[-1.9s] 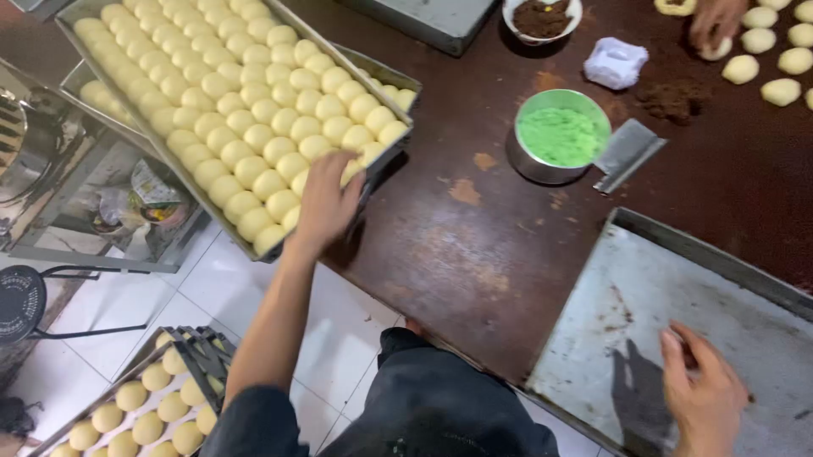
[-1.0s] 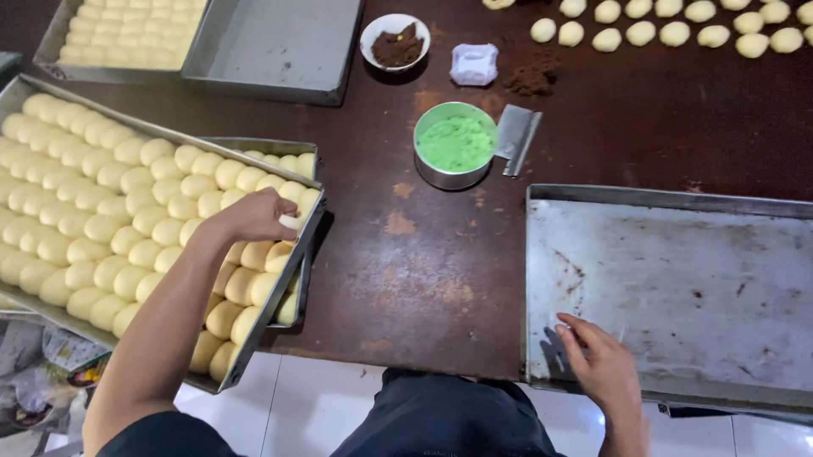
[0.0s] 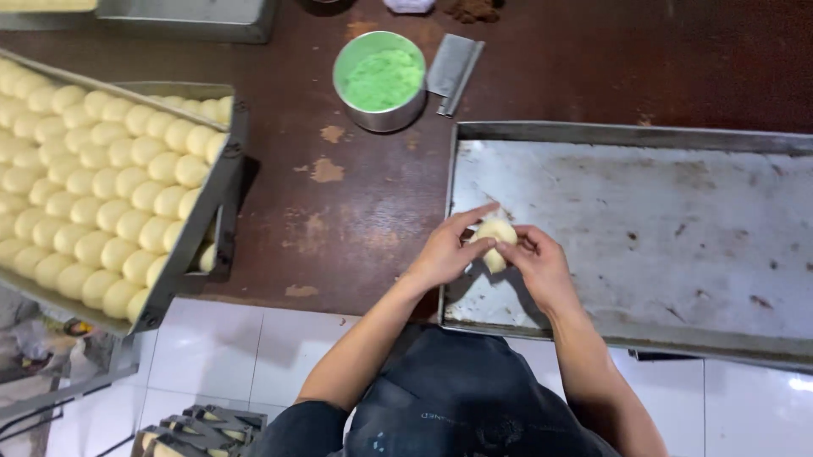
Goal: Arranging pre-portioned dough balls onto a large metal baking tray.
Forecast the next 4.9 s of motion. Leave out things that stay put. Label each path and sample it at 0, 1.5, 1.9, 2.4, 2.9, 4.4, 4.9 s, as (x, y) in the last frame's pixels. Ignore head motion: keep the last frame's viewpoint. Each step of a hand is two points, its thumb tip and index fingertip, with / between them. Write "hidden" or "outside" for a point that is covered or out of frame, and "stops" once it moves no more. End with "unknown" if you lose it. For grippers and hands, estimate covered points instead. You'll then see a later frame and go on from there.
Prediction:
pale yellow dough ball: (495, 237) (492, 157) (494, 171) (516, 178) (513, 177) (493, 168) (493, 168)
pale yellow dough ball: (192, 170) (192, 170) (192, 170) (192, 170) (192, 170) (192, 170) (215, 161)
left hand: (494, 242)/(495, 209) (474, 158)/(470, 130) (491, 172)/(488, 151) (512, 187)/(509, 169) (495, 178)/(471, 140) (168, 175)/(171, 159) (196, 172)/(188, 156)
right hand: (503, 245)/(503, 233) (498, 169)/(499, 151) (509, 165)/(525, 132) (527, 188)/(539, 155) (515, 183)/(540, 144) (457, 204)/(470, 161) (411, 229)/(421, 201)

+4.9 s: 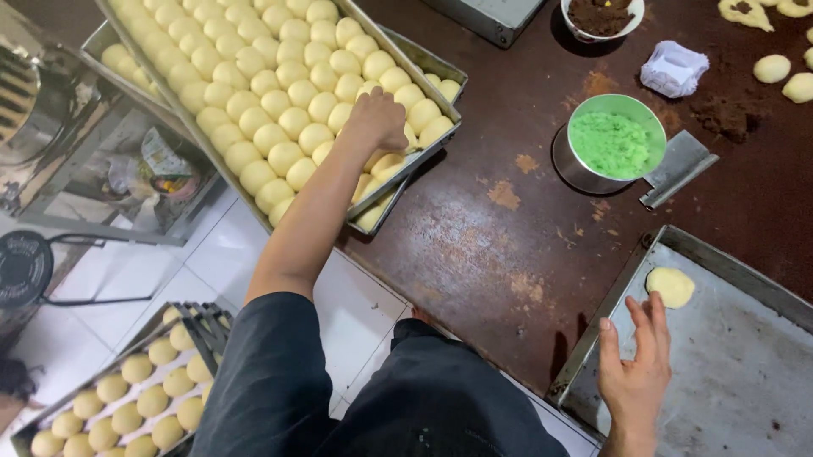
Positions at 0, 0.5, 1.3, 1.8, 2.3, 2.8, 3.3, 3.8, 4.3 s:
pale yellow dough ball: (406, 132) (411, 125) (655, 359) (738, 369) (765, 343) (760, 348) (754, 337) stops
pale yellow dough ball: (385, 158) (385, 158) (385, 158) (385, 158) (385, 158) (385, 158) (382, 154) (380, 151) (414, 116)
left hand: (397, 138)/(395, 119) (410, 142)/(409, 116) (657, 364)/(663, 342) (751, 371)/(746, 359) (764, 337)/(774, 308) (748, 372)/(785, 338) (701, 307)/(740, 270) (365, 160)/(391, 146) (400, 136)/(405, 101)
right hand: (606, 322)/(630, 301) (585, 322)/(603, 300) (671, 375)/(679, 361) (755, 384)/(759, 369) (798, 360)/outside (766, 358)/(791, 334) (794, 400)/outside (661, 339)/(687, 328) (630, 371)/(653, 355)

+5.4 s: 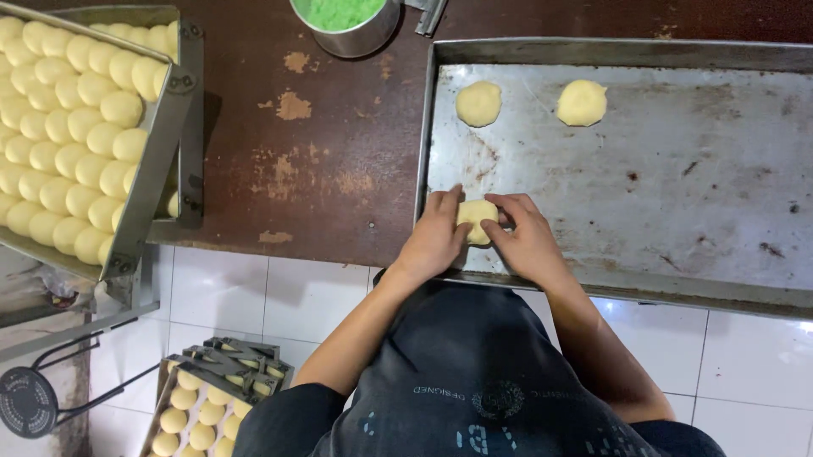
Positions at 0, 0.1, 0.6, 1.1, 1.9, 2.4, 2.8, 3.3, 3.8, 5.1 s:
pale yellow dough ball: (131, 143) (131, 143) (131, 143) (131, 143) (131, 143) (158, 134) (119, 128) (389, 133) (571, 226) (577, 226)
left hand: (469, 224)/(461, 189) (466, 228)/(459, 184) (460, 221)/(465, 195) (468, 220)/(474, 197) (174, 110)/(174, 106) (161, 148)/(170, 131) (121, 149)/(127, 112) (366, 158)/(387, 122) (561, 229)/(555, 212) (567, 233)/(570, 197)
right hand: (485, 222)/(488, 197) (479, 228)/(483, 202) (488, 227)/(492, 195) (491, 224)/(499, 187) (470, 212)/(474, 184) (431, 210)/(436, 187) (426, 219)/(428, 200) (473, 207)/(480, 170) (584, 230)/(591, 207) (585, 224)/(584, 204)

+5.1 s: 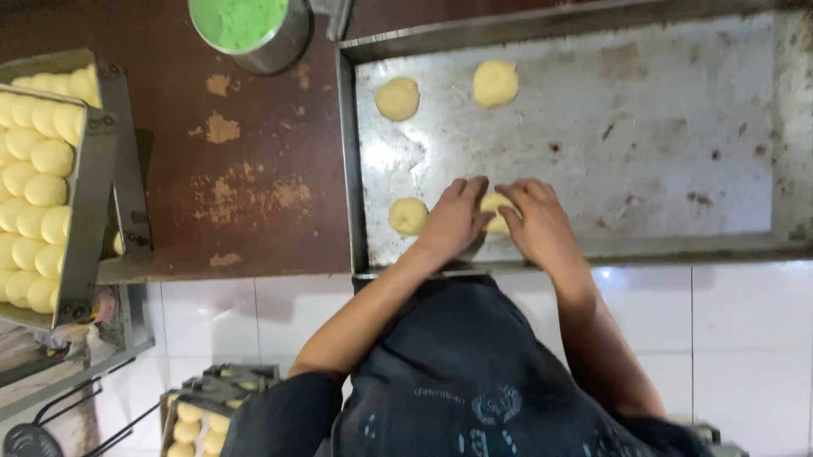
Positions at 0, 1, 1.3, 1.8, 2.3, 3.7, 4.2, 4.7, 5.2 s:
pale yellow dough ball: (497, 211) (496, 230) stops
pale yellow dough ball: (57, 225) hidden hidden (96, 236) (26, 195) (591, 224) (589, 225) (588, 218) (588, 217)
left hand: (490, 219)/(487, 184) (350, 203)/(344, 176) (71, 230)/(68, 193) (85, 258)/(89, 227) (11, 225)/(6, 191) (582, 217)/(580, 192) (578, 228)/(591, 201) (573, 236)/(584, 191) (565, 227)/(591, 190)
right hand: (503, 208)/(499, 188) (532, 214)/(531, 203) (473, 209)/(472, 196) (360, 234)/(358, 208) (307, 247)/(304, 216) (611, 229)/(619, 209) (610, 225)/(612, 203) (592, 237)/(621, 199) (594, 248)/(616, 191)

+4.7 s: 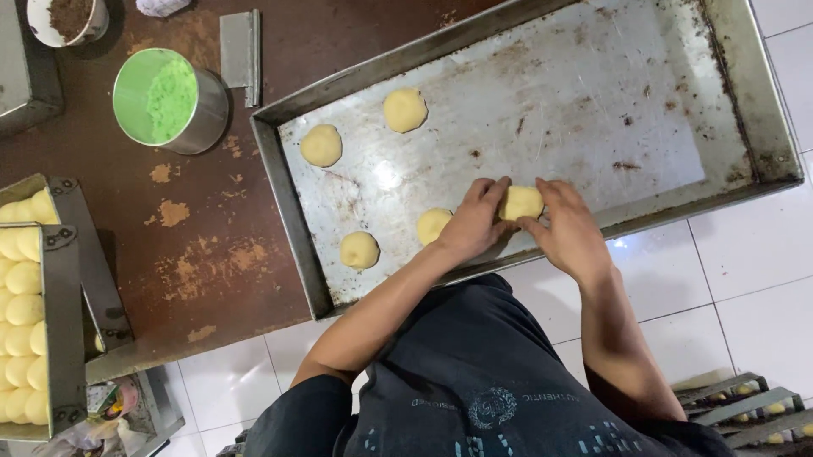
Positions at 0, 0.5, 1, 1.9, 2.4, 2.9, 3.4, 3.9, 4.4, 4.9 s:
pale yellow dough ball: (521, 203) (521, 203) (516, 221) stops
pale yellow dough ball: hidden hidden hidden (82, 322) (5, 338) (355, 228) (490, 106) (488, 95) (467, 107) (467, 107)
left hand: (510, 224)/(508, 179) (500, 217)/(513, 177) (512, 225)/(539, 204) (78, 332)/(86, 312) (6, 360)/outside (343, 259)/(350, 202) (484, 111)/(471, 91) (474, 102)/(465, 82) (411, 155)/(403, 98) (24, 317)/(16, 312)
right hand: (523, 221)/(541, 179) (528, 231)/(535, 173) (550, 197)/(561, 163) (379, 235)/(386, 217) (332, 268)/(333, 245) (366, 256)/(362, 202) (501, 110)/(503, 77) (503, 95)/(498, 81) (497, 116)/(494, 101) (392, 202)/(390, 192)

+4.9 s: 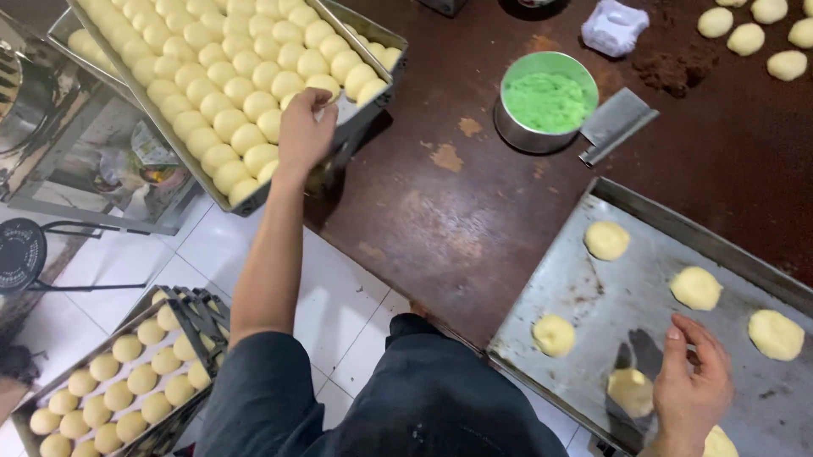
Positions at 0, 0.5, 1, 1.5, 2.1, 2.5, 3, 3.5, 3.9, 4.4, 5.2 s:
pale yellow dough ball: (323, 86) (342, 95) (399, 107) (654, 345) outside outside outside outside stops
pale yellow dough ball: (288, 86) (288, 86) (288, 86) (288, 86) (288, 86) (288, 86) (288, 86) (288, 86) (288, 86) (301, 92) (696, 387)
left hand: (332, 105)/(327, 95) (372, 89)/(359, 99) (402, 114)/(409, 68) (659, 354)/(702, 323) outside outside outside outside (513, 200)/(512, 171) (347, 82)/(327, 93) (681, 385)/(703, 361)
right hand: (678, 335)/(679, 326) (588, 293)/(594, 279) (550, 303)/(557, 286) (642, 362)/(650, 338) outside outside outside outside (790, 408)/(799, 395) (624, 318)/(629, 305) (680, 405)/(691, 375)

